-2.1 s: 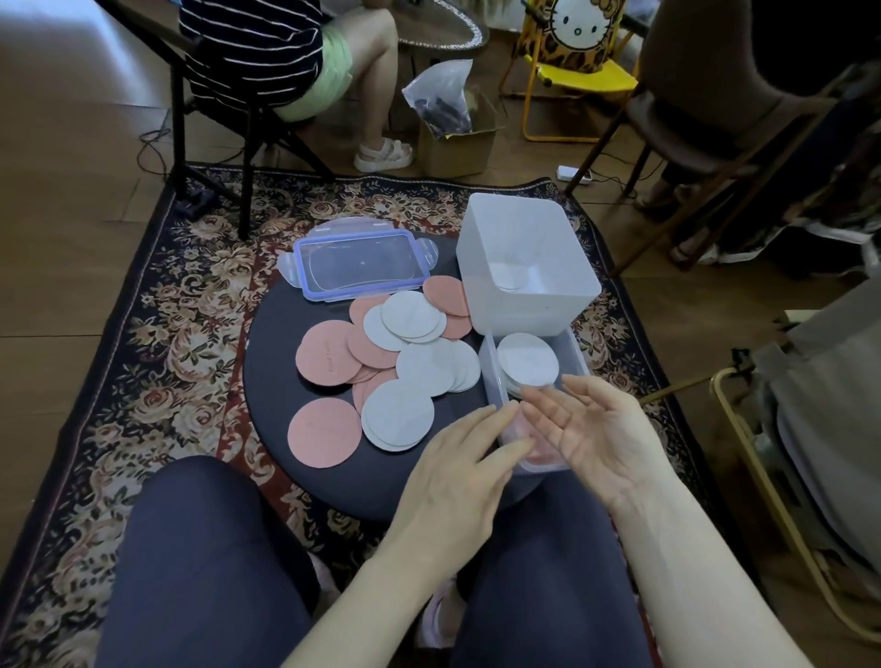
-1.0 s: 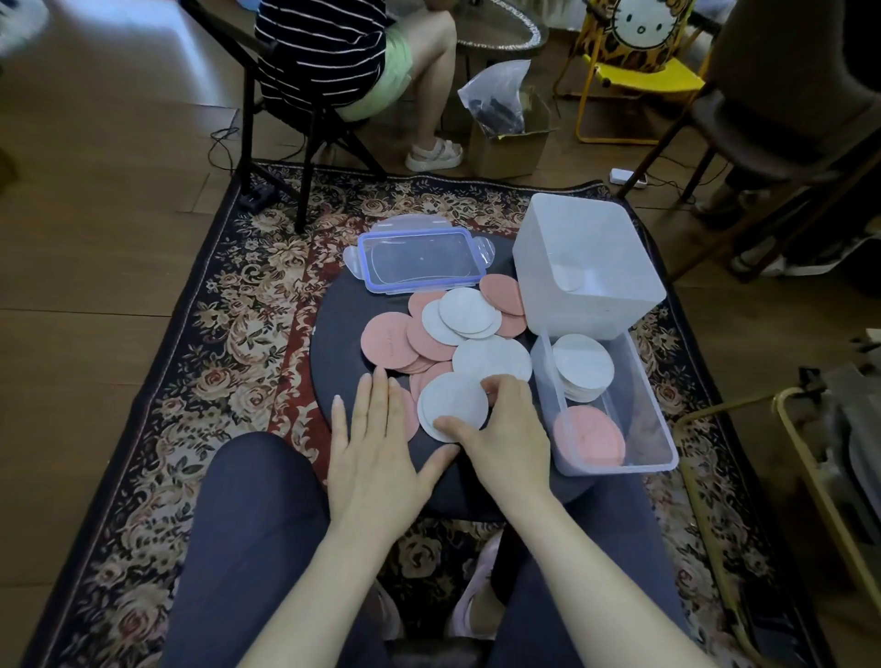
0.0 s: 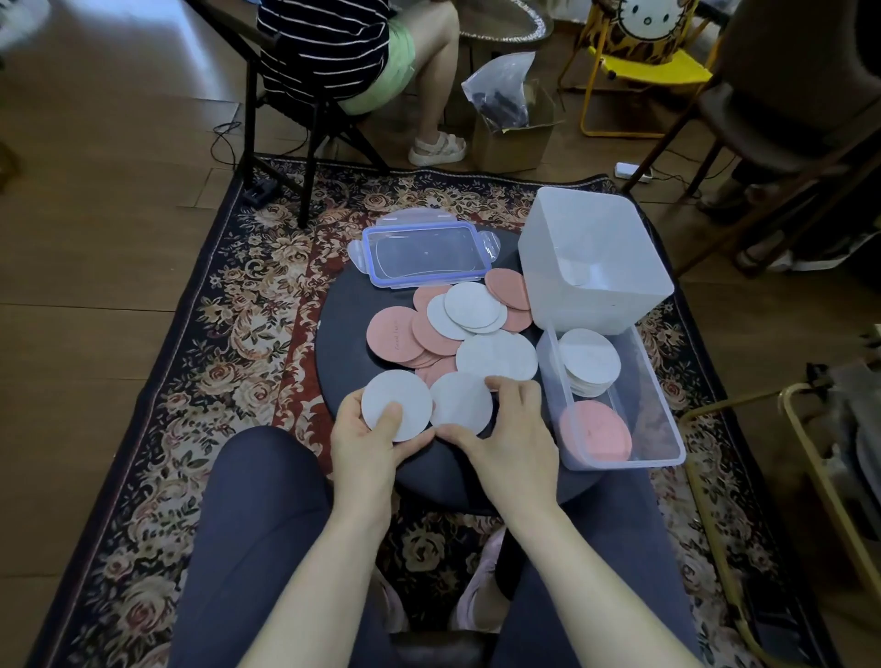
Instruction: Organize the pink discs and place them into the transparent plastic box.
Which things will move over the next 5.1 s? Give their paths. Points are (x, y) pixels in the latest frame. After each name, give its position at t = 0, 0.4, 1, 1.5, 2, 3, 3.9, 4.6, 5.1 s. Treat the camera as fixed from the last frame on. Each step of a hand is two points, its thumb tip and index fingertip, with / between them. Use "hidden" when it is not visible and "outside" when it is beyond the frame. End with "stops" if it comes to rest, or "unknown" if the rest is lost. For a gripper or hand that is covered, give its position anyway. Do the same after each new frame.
white disc: (461, 402) (473, 413) (435, 403) (429, 402) (433, 408) hidden hidden hidden hidden
white disc: (483, 358) (483, 358) (483, 358) (488, 376) (472, 409) (467, 449) (609, 358) (592, 356) (592, 356)
left hand: (391, 405)/(388, 389) (395, 407)/(397, 393) (423, 411)/(417, 389) (418, 415)/(411, 386) (445, 406)/(444, 394) (451, 449)/(451, 441) (569, 469)/(585, 429) (557, 467)/(583, 431) (412, 431)/(354, 399)
right hand: (438, 421)/(486, 380) (499, 408)/(500, 407) (485, 385)/(488, 384) (475, 390)/(508, 346) (483, 412)/(485, 393) (492, 458)/(477, 436) (623, 370)/(627, 367) (617, 385)/(612, 368) (467, 458)/(452, 424)

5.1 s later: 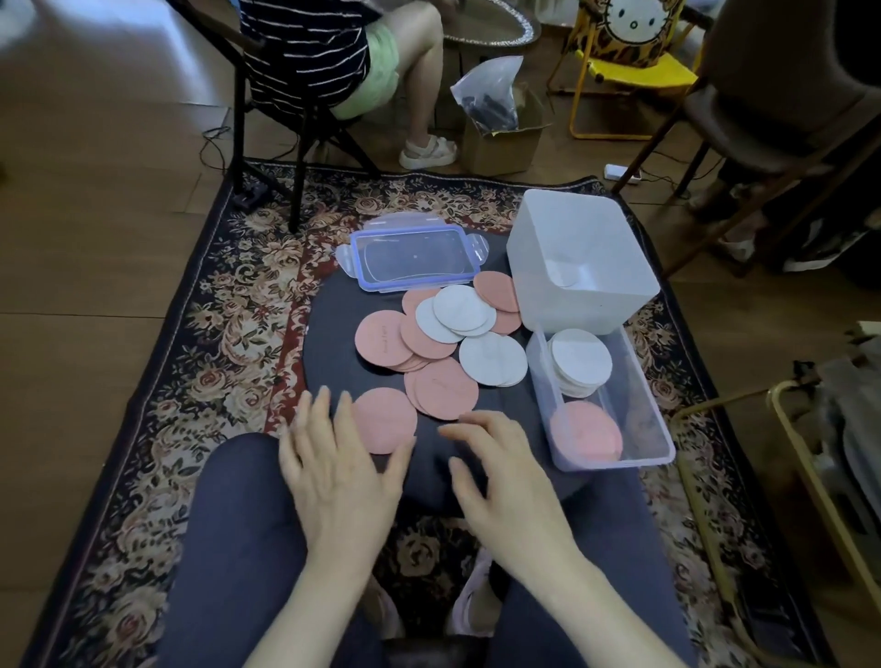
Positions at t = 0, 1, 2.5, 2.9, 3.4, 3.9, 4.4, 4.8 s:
pink disc: (383, 420) (406, 457) (369, 395) (375, 397) (382, 400) hidden hidden hidden
pink disc: (445, 388) (442, 394) (437, 388) (455, 429) (463, 439) (405, 399) (384, 391) (391, 396)
pink disc: hidden hidden hidden (438, 382) (438, 382) (438, 382) (446, 418) (461, 430)
left hand: (401, 435)/(343, 403) (428, 460)/(382, 431) (372, 400)/(367, 378) (359, 383)/(376, 380) (367, 386)/(383, 382) (391, 398)/(388, 384) (364, 397)/(364, 377) (372, 398)/(373, 380)
right hand: (456, 462)/(441, 427) (448, 437)/(450, 430) (438, 419)/(442, 404) (446, 445)/(470, 429) (476, 427)/(476, 429) (437, 398)/(440, 395) (459, 459)/(460, 441) (440, 459)/(485, 392)

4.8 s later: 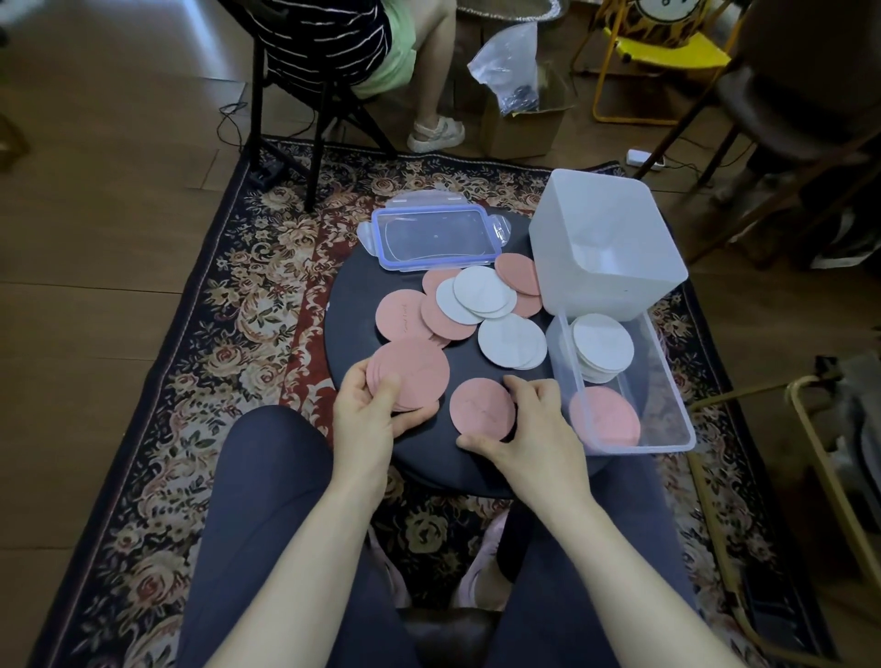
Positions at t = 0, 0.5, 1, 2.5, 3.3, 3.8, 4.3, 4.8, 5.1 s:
pink disc: (412, 373) (421, 373) (445, 398) hidden hidden hidden hidden hidden hidden
pink disc: (482, 409) (484, 404) (491, 396) (501, 407) (618, 411) (606, 410) stops
pile of pink and white discs: (461, 299) (461, 299) (461, 299) (461, 299) (461, 299) (461, 299) (456, 304) (455, 322) (454, 322)
left hand: (393, 375)/(394, 357) (405, 376)/(409, 362) (451, 405)/(452, 369) (464, 405)/(474, 367) (558, 459)/(595, 422) (516, 413)/(530, 369) (438, 347)/(416, 285) (480, 394)/(434, 310) (477, 391)/(428, 318)
right hand: (458, 437)/(504, 373) (502, 409)/(504, 392) (499, 400)/(503, 384) (524, 417)/(525, 395) (634, 393)/(625, 383) (602, 359)/(598, 350) (477, 280)/(497, 269) (479, 308)/(483, 295) (477, 298)/(497, 285)

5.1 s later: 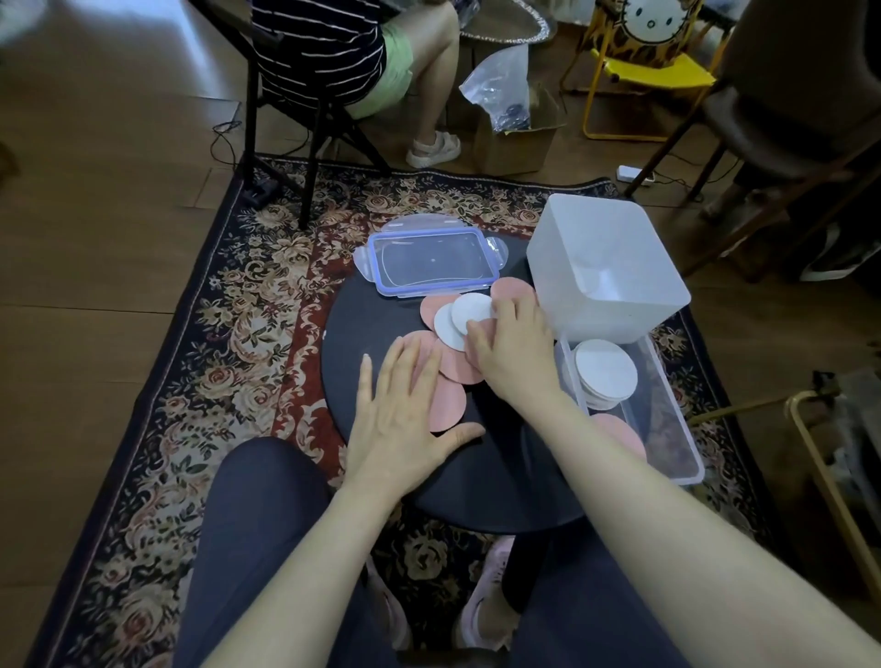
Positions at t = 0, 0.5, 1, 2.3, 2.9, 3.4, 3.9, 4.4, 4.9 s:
pink disc: hidden hidden hidden hidden (470, 400) (463, 406) (457, 451) (414, 439) (416, 452)
pink disc: hidden hidden hidden hidden hidden hidden (451, 395) (455, 398) (497, 441)
pile of pink and white discs: (454, 350) (457, 356) (456, 360) (445, 392) (439, 385) stops
left hand: (479, 421)/(428, 346) (481, 419)/(427, 342) (486, 423)/(425, 346) (491, 443)/(438, 363) (457, 468)/(410, 399) (445, 444)/(428, 397) (466, 451)/(457, 438) (415, 436)/(413, 419) (416, 456)/(401, 401)
right hand: (477, 324)/(496, 310) (475, 317)/(496, 297) (471, 314)/(488, 295) (457, 373)/(444, 359) (470, 444)/(494, 388) (451, 424)/(481, 364) (482, 431)/(478, 433) (443, 410)/(472, 365) (524, 420)/(520, 434)

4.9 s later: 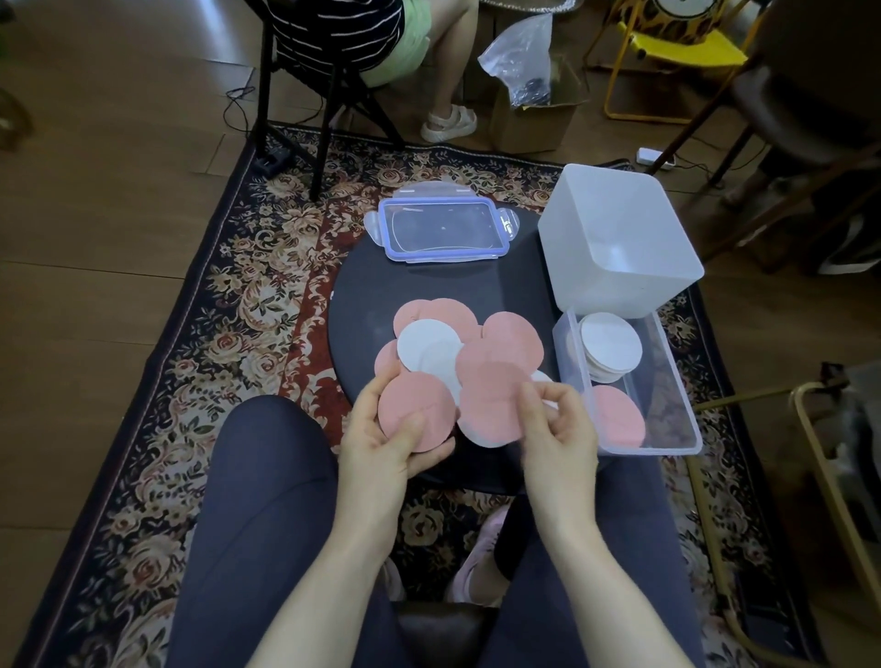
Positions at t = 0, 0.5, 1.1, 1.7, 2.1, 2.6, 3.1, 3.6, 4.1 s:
pink disc: (416, 410) (420, 432) hidden hidden hidden hidden hidden hidden hidden
pink disc: (496, 402) (441, 424) (431, 424) hidden hidden hidden hidden hidden hidden
pink disc: (485, 357) (486, 369) (502, 370) (468, 429) (485, 427) (482, 428) (589, 407) (618, 412) (614, 416)
left hand: (416, 415)/(403, 361) (431, 421)/(420, 381) (420, 428)/(414, 377) (460, 425)/(451, 369) (458, 433)/(453, 422) (463, 432)/(468, 418) (550, 434)/(547, 406) (566, 469)/(600, 431) (530, 439)/(542, 392)
right hand: (524, 385)/(519, 398) (485, 372)/(497, 348) (518, 372)/(525, 356) (480, 438)/(481, 431) (514, 438)/(504, 410) (514, 446)/(498, 408) (619, 405)/(630, 395) (637, 397)/(631, 391) (632, 383)/(625, 367)

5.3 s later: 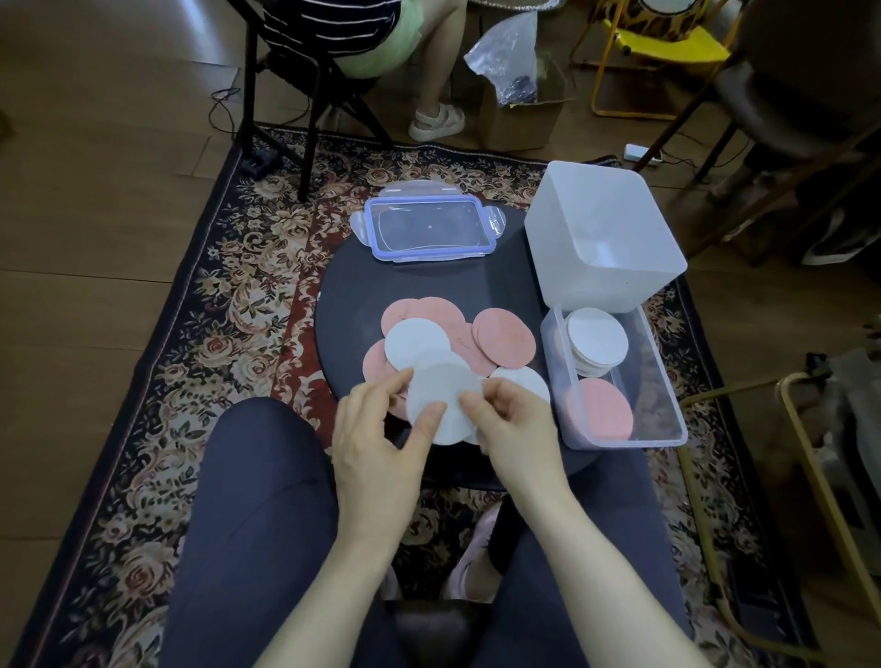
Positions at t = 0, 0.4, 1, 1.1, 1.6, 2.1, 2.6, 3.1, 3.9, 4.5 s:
white disc: (445, 402) (389, 407) (396, 415) (406, 424) (392, 434) hidden hidden hidden hidden hidden
white disc: (438, 361) (445, 380) (474, 396) (459, 416) (420, 429) (405, 423) hidden hidden hidden hidden
white disc: (468, 415) (468, 415) (473, 411) (473, 410) (477, 407) (485, 430) (439, 419) (412, 417) (414, 417) (431, 413)
white disc: (522, 384) (522, 384) (522, 384) (522, 384) (522, 384) (522, 384) (518, 395) (485, 423) (498, 413) (499, 410)
left hand: (437, 399)/(423, 373) (382, 400)/(385, 391) (381, 410)/(387, 380) (395, 413)/(406, 388) (402, 430)/(396, 401) (386, 422)/(378, 395) (417, 421)/(414, 400) (394, 417)/(388, 397) (395, 417)/(391, 396) (395, 397)/(417, 394)
right hand: (466, 393)/(459, 404) (436, 389)/(459, 349) (506, 389)/(504, 389) (494, 412)/(489, 408) (463, 428)/(499, 377) (510, 427)/(516, 424) (493, 430)/(496, 402) (477, 446)/(486, 416) (497, 407)/(517, 405) (521, 413)/(505, 413)

